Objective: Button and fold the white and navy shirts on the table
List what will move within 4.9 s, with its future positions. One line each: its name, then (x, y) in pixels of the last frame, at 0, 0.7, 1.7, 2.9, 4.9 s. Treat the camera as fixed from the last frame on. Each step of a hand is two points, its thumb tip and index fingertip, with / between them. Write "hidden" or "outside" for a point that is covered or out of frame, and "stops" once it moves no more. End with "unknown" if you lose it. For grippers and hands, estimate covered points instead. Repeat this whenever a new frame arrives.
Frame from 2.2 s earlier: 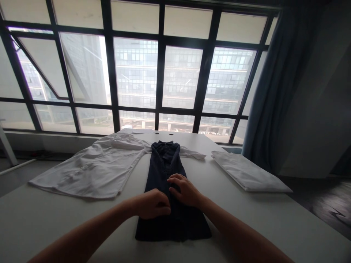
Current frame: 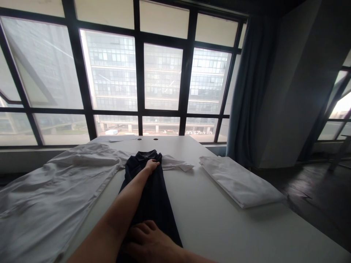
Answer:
navy shirt: (150, 203) (150, 200) (141, 219) (142, 211) (141, 223)
left hand: (160, 163)/(157, 161) (164, 162)/(164, 160) (138, 187)/(139, 183) unknown
right hand: outside/(120, 251) outside/(121, 250) outside/(115, 253) (147, 222)/(149, 198) (162, 200)/(163, 206)

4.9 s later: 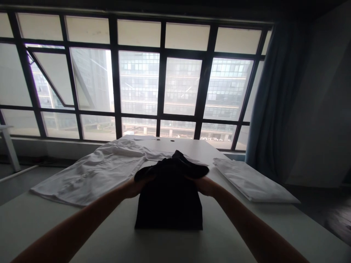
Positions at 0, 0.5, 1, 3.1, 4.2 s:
navy shirt: (170, 190) (169, 196) stops
right hand: (185, 177)/(185, 183) (180, 172)/(183, 176) (185, 169)/(186, 163) (177, 189)/(187, 182) (162, 171)/(163, 165)

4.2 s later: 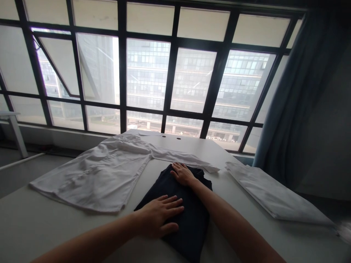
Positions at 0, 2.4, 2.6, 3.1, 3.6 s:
navy shirt: (178, 205) (217, 206) (223, 199) (257, 171) (276, 198)
left hand: (179, 230)/(187, 208) (164, 209)/(163, 210) (166, 207)/(164, 208) (167, 205)/(164, 207) (161, 196)/(158, 196)
right hand: (171, 172)/(171, 165) (228, 183)/(230, 184) (229, 170)/(229, 168) (260, 140)/(263, 141) (238, 170)/(240, 170)

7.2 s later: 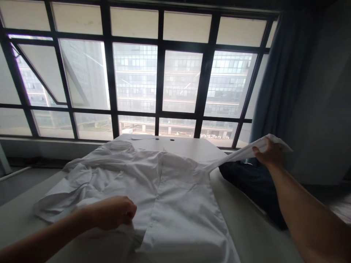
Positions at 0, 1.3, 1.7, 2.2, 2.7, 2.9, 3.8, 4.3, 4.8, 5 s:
white long-sleeved button-up shirt: (162, 201) (165, 224) (163, 227) (164, 222) (164, 222) (165, 221) (164, 223) (164, 227) stops
left hand: (130, 224)/(126, 223) outside/(145, 235) (159, 195)/(153, 201) (159, 194)/(157, 193) (159, 197)/(159, 194) (161, 194)/(157, 194) (168, 188)/(162, 193) stops
right hand: (251, 150)/(262, 140) outside/(193, 214) (167, 199)/(173, 201) (164, 199)/(165, 201) (164, 189)/(166, 193) (166, 186)/(167, 190) (165, 190)/(165, 192) (161, 190)/(165, 193) (166, 190)/(165, 192) (168, 192)/(165, 191)

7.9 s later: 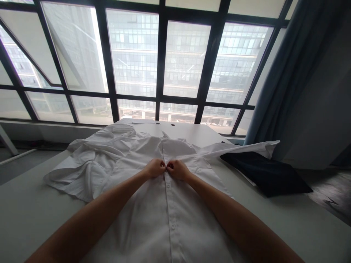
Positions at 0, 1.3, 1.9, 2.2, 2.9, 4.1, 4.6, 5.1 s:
white long-sleeved button-up shirt: (166, 198) (166, 197) (166, 199) (166, 198) (167, 198) (168, 202) (171, 198) (171, 189)
right hand: (168, 168)/(166, 168) (166, 166)/(164, 168) (166, 167)/(164, 168) (166, 168)/(164, 168) (166, 169)/(165, 170) (175, 172)/(175, 164) (169, 162)/(173, 166) (170, 161)/(171, 165)

